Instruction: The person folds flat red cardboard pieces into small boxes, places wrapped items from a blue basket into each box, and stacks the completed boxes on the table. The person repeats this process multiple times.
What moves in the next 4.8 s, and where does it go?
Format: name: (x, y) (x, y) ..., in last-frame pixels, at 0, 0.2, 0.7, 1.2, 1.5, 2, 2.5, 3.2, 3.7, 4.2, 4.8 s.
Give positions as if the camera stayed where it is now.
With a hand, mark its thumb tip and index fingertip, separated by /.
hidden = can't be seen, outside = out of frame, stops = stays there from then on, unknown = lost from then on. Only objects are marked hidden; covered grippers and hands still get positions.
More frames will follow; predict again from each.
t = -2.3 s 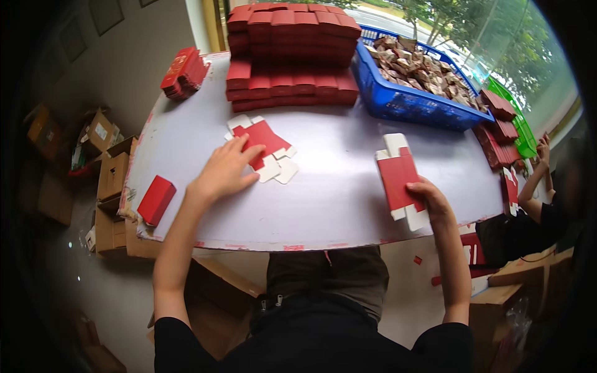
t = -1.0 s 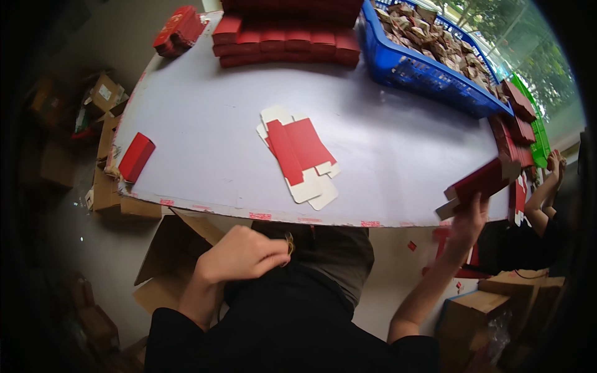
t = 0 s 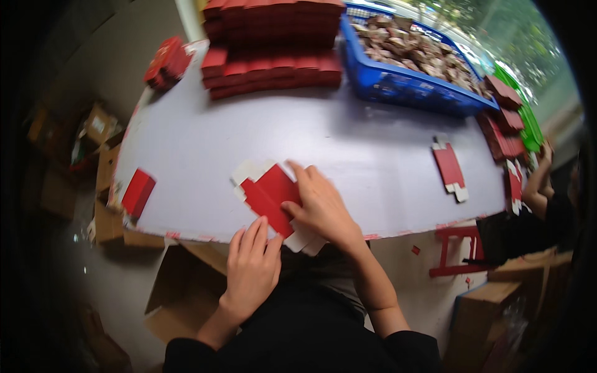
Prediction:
few loose flat red box blanks: (275, 199) (344, 173) (455, 161) (466, 169) (449, 171) stops
stack of gold-printed red box blanks: (166, 61) (166, 61) (166, 61) (166, 61) (166, 61) (166, 61) (165, 59) (172, 65) (177, 112) (212, 155) (205, 164)
left hand: (274, 252)/(276, 237) (280, 266)/(285, 249) (255, 236)/(257, 223) (255, 233)/(257, 218) (254, 232)/(255, 216) (261, 241)/(263, 216) (169, 74)/(148, 67) (172, 90)/(155, 70) (182, 127)/(172, 106) (207, 196)/(205, 146) (166, 68)/(160, 79)
right hand: (289, 203)/(292, 163) (359, 179)/(357, 147) (464, 162)/(464, 138) (472, 161)/(465, 159) (442, 163)/(444, 164) (450, 157)/(441, 149) (306, 244)/(304, 205) (308, 244)/(307, 209) (308, 239)/(306, 206) (301, 241)/(296, 210) (269, 226)/(276, 197)

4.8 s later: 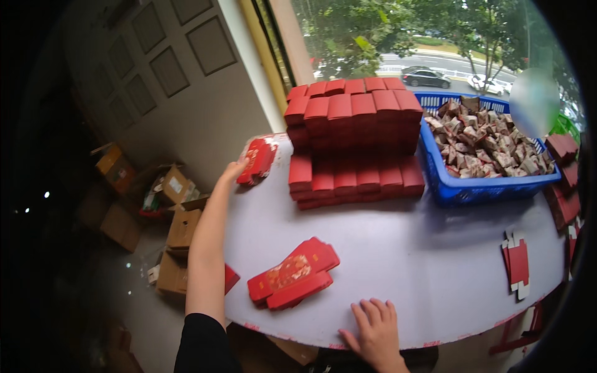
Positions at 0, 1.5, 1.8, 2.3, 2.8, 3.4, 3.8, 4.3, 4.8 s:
thick stack of flat red box blanks: (257, 160) (253, 158) (250, 161) (202, 200) (420, 287) (439, 341) (432, 356) (419, 302) (434, 300)
left hand: (249, 160)/(242, 167) (260, 155)/(256, 148) (252, 159)/(249, 152) (207, 216)/(183, 189) (427, 320)/(408, 281) (438, 336)/(432, 332) (436, 358)/(433, 344) (427, 333)/(392, 277) (430, 336)/(409, 274)
right hand: (344, 331)/(355, 307) (333, 338)/(344, 313) (336, 330)/(345, 307) (345, 339)/(354, 301) (431, 318)/(469, 270) (437, 337)/(452, 313) (445, 354)/(463, 345) (410, 335)/(451, 313) (429, 345)/(448, 300)

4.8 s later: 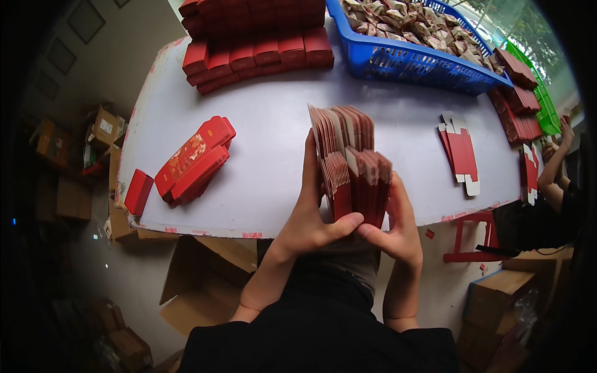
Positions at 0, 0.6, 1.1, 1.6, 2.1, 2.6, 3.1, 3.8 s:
thick stack of flat red box blanks: (350, 170) (379, 164) (354, 163) (348, 166) (346, 165) (305, 174) (299, 186) (293, 186)
bundle of flat red box blanks: hidden hidden hidden hidden hidden (349, 169) (385, 173) (386, 178)
left hand: (354, 218)/(315, 139) (395, 241)/(326, 133) (360, 217)/(316, 140) (359, 225)/(308, 141) (352, 227)/(306, 143) (336, 214)/(335, 168) (300, 220)/(318, 154) (279, 216)/(310, 155)
right hand: (356, 231)/(369, 171) (361, 215)/(395, 176) (354, 231)/(372, 173) (357, 227)/(366, 174) (363, 219)/(377, 169) (341, 200)/(365, 162) (394, 186)/(406, 160) (396, 187)/(400, 159)

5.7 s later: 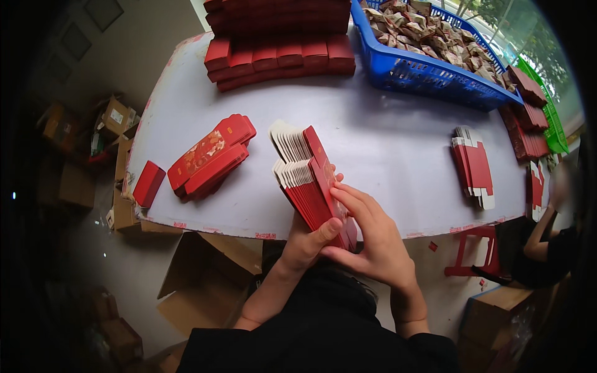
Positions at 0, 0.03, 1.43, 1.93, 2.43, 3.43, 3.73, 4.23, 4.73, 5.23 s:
thick stack of flat red box blanks: (311, 185) (310, 185) (314, 188) (309, 192) (304, 190) (316, 196) (353, 200) (486, 152) (478, 160) (472, 155)
thin bundle of flat red box blanks: hidden hidden (338, 193) (350, 191) (469, 180) (477, 165) (477, 165) hidden hidden hidden
left hand: (342, 222)/(327, 166) (342, 223)/(327, 167) (348, 236)/(335, 171) (335, 231)/(333, 178) (278, 194)/(307, 159) (303, 219)/(333, 164) (352, 244)/(356, 181) (304, 210)/(304, 175) (308, 212)/(311, 181) (314, 213)/(318, 185)
right hand: (324, 255)/(336, 191) (327, 253)/(338, 190) (333, 262)/(349, 188) (358, 231)/(360, 183) (481, 186)/(488, 163) (390, 224)/(381, 196) (377, 219)/(366, 194) (491, 156)/(489, 149) (481, 164)/(482, 163) (459, 163)/(487, 132)

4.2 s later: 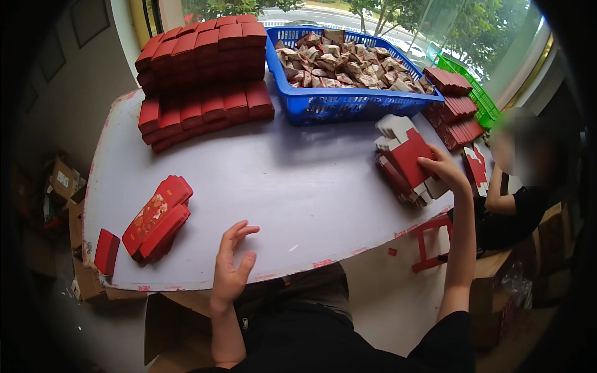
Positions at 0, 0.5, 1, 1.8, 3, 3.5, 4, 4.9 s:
stack of gold-printed red box blanks: (158, 220) (158, 220) (158, 220) (147, 187) (118, 161) stops
thick stack of flat red box blanks: (410, 159) (407, 167) (400, 165) (406, 166) stops
small red cardboard box: hidden hidden hidden hidden (266, 179) (272, 203) (276, 213) (275, 217)
left hand: (251, 253)/(244, 222) (256, 255)/(251, 226) (261, 254)/(258, 229) (158, 212)/(146, 174) (268, 189)/(223, 155) (279, 210)/(257, 167) (280, 211)/(271, 190) (281, 216)/(270, 187)
right hand: (419, 159)/(417, 153) (413, 168)/(414, 167) (390, 175)/(413, 138) (395, 164)/(411, 139) (273, 183)/(276, 145) (270, 187)/(272, 181) (282, 172)/(271, 165) (288, 169)/(266, 164)

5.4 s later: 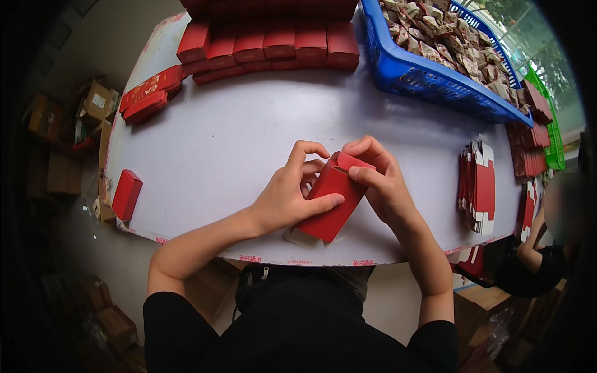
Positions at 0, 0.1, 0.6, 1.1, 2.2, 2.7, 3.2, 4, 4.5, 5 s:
small red cardboard box: (331, 200) (330, 201) (331, 205) (332, 213) (296, 148) (320, 173) (339, 184) (347, 181) (308, 142) (304, 130)
pyramid-shaped wrapped packet: hidden hidden hidden hidden hidden hidden hidden (439, 60) (409, 73) (304, 120)
left hand: (337, 200)/(320, 157) (338, 200)/(321, 156) (336, 203)/(324, 156) (338, 206)/(327, 160) (313, 163)/(305, 131) (327, 191)/(316, 165) (341, 205)/(334, 170) (347, 204)/(341, 167) (324, 152)/(298, 127) (312, 154)/(289, 102)
right hand: (352, 169)/(346, 155) (351, 169)/(348, 157) (345, 171)/(354, 169) (338, 178)/(346, 179) (321, 183)/(328, 152) (478, 60)/(483, 57) (437, 56)/(442, 46) (432, 65)/(434, 63) (444, 61)/(450, 65) (324, 99)/(342, 108)

